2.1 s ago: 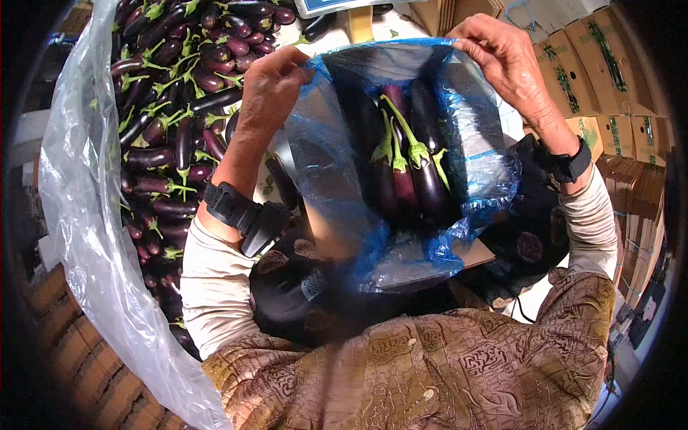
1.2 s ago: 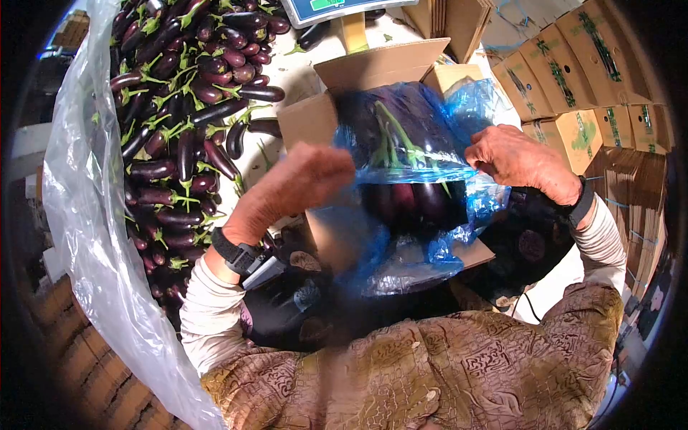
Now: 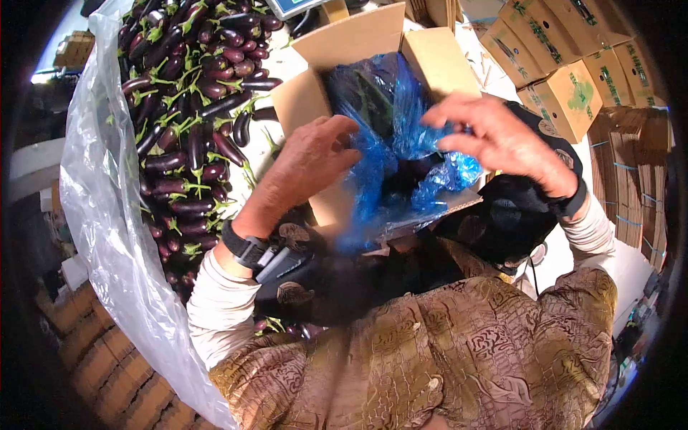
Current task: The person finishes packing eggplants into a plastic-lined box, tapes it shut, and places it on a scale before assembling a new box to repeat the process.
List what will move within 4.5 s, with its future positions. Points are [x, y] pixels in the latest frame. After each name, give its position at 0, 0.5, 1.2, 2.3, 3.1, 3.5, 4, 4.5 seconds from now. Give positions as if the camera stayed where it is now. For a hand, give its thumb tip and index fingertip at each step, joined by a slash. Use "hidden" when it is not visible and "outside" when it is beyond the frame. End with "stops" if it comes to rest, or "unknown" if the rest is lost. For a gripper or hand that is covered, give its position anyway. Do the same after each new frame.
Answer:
blue plastic liner bag: [396, 145] [392, 144] [389, 133] [391, 126] [394, 127] [393, 124] [387, 126] [382, 126]
left hand: [352, 159]/[350, 132] [361, 246]/[358, 227] [374, 138]/[381, 103] [375, 125]/[388, 115] [376, 125]/[394, 90] [366, 113]/[364, 114] [355, 123]/[353, 113] [356, 116]/[355, 118]
right hand: [445, 148]/[431, 123] [457, 177]/[453, 172] [415, 161]/[409, 158] [431, 110]/[425, 103] [387, 89]/[370, 83] [398, 82]/[408, 84] [376, 120]/[375, 111] [379, 128]/[374, 114]

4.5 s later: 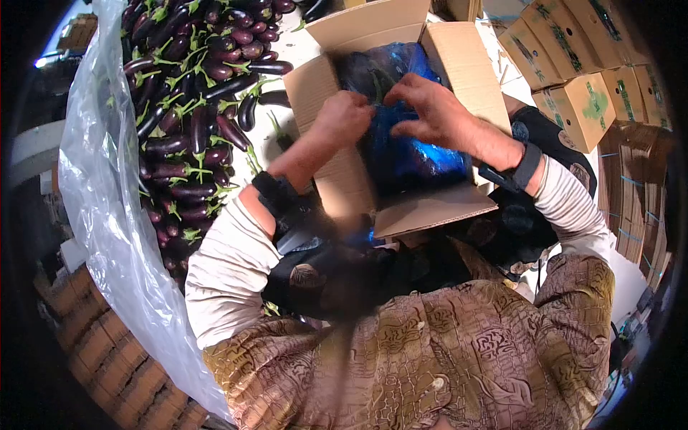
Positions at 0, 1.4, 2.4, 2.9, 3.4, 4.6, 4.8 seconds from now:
blue plastic liner bag: [400, 120] [393, 113] [405, 108] [402, 125] [382, 121] stops
left hand: [372, 108]/[370, 109] [385, 129]/[383, 130] [374, 64]/[378, 25] [384, 109]/[385, 83] [389, 113]/[384, 80] [368, 115]/[343, 70] [310, 112]/[304, 105]
right hand: [397, 122]/[392, 107] [409, 138]/[404, 131] [408, 144]/[400, 121] [410, 142]/[401, 122] [444, 210]/[454, 194] [420, 141]/[442, 86] [421, 138]/[444, 83]

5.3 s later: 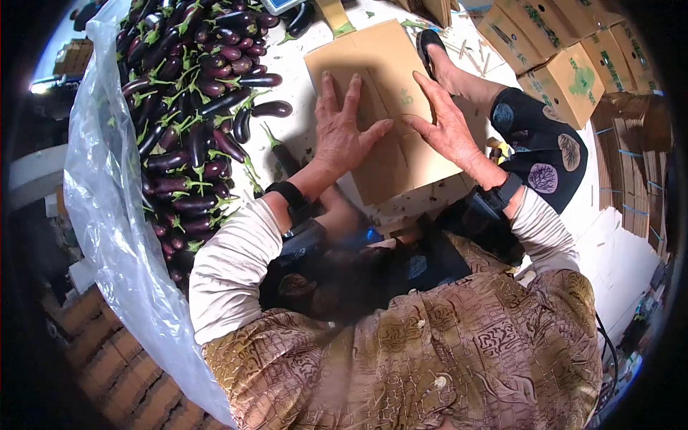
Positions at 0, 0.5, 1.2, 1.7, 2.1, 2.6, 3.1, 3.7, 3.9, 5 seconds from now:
yellow tape dispenser: [498, 148] [498, 148] [498, 148] [498, 148] [498, 148] [498, 148] [498, 148] [510, 123] [500, 65] [415, 34]
left hand: [385, 125]/[357, 78] [387, 119]/[359, 66] [382, 120]/[353, 57] [374, 104]/[344, 44] [367, 88]/[336, 30] [372, 61]/[333, 25] [366, 35]/[359, 23] [378, 33]/outside [439, 54]/[427, 18] [320, 24]/[348, 35]
right hand: [410, 120]/[419, 75] [408, 104]/[417, 65] [392, 78]/[388, 12] [384, 64]/[385, 31] [378, 60]/[385, 26] [379, 50]/[391, 24] [501, 130]/[512, 136] [525, 136]/[515, 135] [537, 88]/[509, 75] [411, 77]/[416, 16]

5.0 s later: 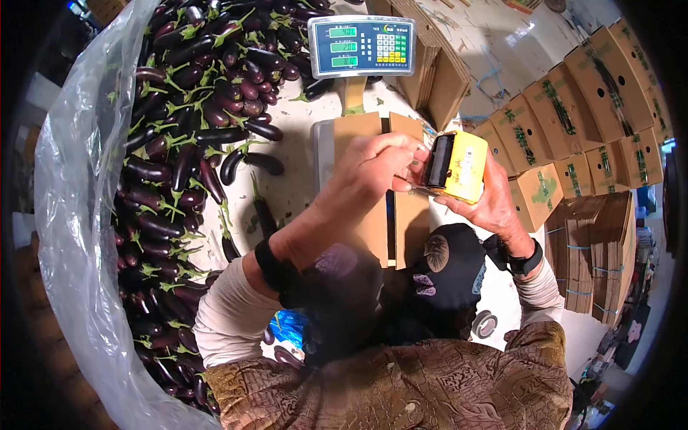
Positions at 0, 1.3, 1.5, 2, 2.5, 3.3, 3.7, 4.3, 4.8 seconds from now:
brown cardboard box: [387, 193] [387, 193] [387, 193] [378, 192] [387, 196] [383, 197] [380, 210] [380, 190] [384, 186]
yellow tape dispenser: [457, 167] [339, 169] [332, 168] [323, 172] [325, 157] [382, 162] [382, 173] [394, 166] [457, 170]
left hand: [414, 145]/[422, 157] [302, 179]/[301, 186] [320, 181]/[318, 183] [331, 194]/[328, 189] [333, 178]/[330, 174] [384, 142]/[372, 121] [384, 139]/[367, 121] [383, 138]/[373, 117] [380, 134]/[373, 114]
right hand: [440, 195]/[459, 150] [407, 183]/[391, 158] [409, 185]/[389, 157] [404, 185]/[382, 154] [408, 180]/[387, 152] [407, 180]/[399, 153] [410, 171]/[405, 154] [421, 179]/[407, 153] [473, 191]/[474, 172]

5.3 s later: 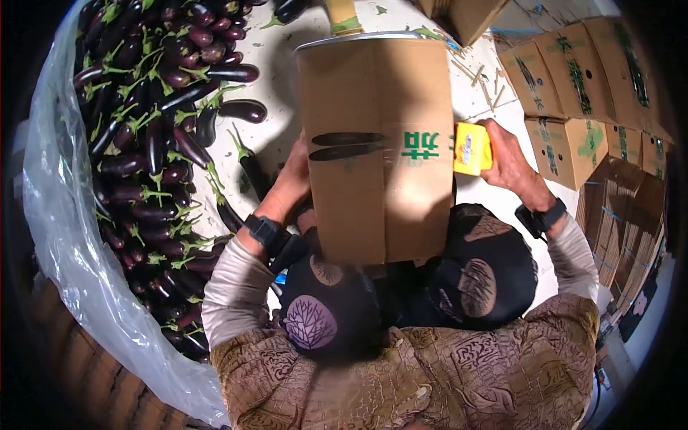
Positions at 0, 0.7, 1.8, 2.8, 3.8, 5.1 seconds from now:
brown cardboard box: [378, 150] [334, 159] [338, 134] [344, 140] [317, 127] [311, 122]
yellow tape dispenser: [472, 148] [310, 119] [464, 145] [367, 123] [457, 152] [424, 139]
left hand: [336, 155]/[337, 129] [284, 97]/[302, 79] [268, 96]/[276, 97] [288, 77]/[297, 64] [256, 76]/[254, 89] [245, 76]/[251, 99]
right hand: [469, 160]/[479, 135] [361, 127]/[353, 95] [480, 157]/[485, 135] [429, 137]/[415, 100] [469, 170]/[481, 141] [451, 154]/[448, 132]

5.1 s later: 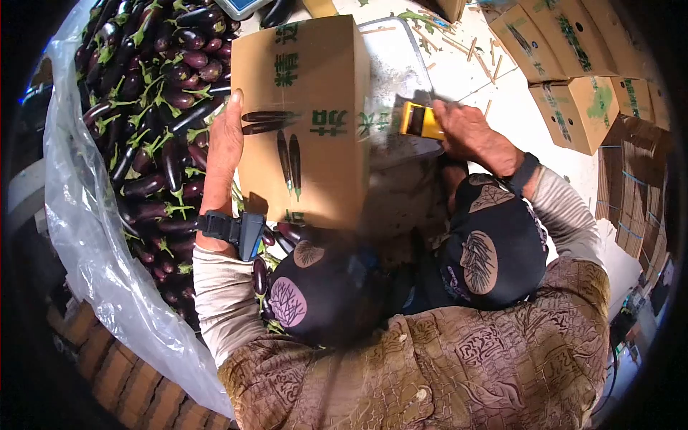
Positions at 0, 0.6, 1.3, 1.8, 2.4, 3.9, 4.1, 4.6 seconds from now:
brown cardboard box: [301, 123] [309, 122] [358, 120] [403, 131] [367, 139] stops
yellow tape dispenser: [421, 120] [391, 109] [501, 69] [461, 64] [419, 53] [355, 126] [345, 133] [342, 138]
left hand: [233, 92]/[247, 110] [241, 92]/[249, 95] [344, 101]/[313, 52] [324, 115]/[300, 93] [269, 150]/[289, 155] [289, 141]/[316, 119] [288, 139]/[315, 121] [209, 149]/[218, 150]
right hand: [451, 132]/[443, 110] [394, 115]/[400, 110] [515, 55]/[494, 48] [472, 41]/[455, 48] [431, 26]/[410, 30] [365, 189]/[372, 103] [362, 183]/[359, 106] [374, 182]/[353, 113]

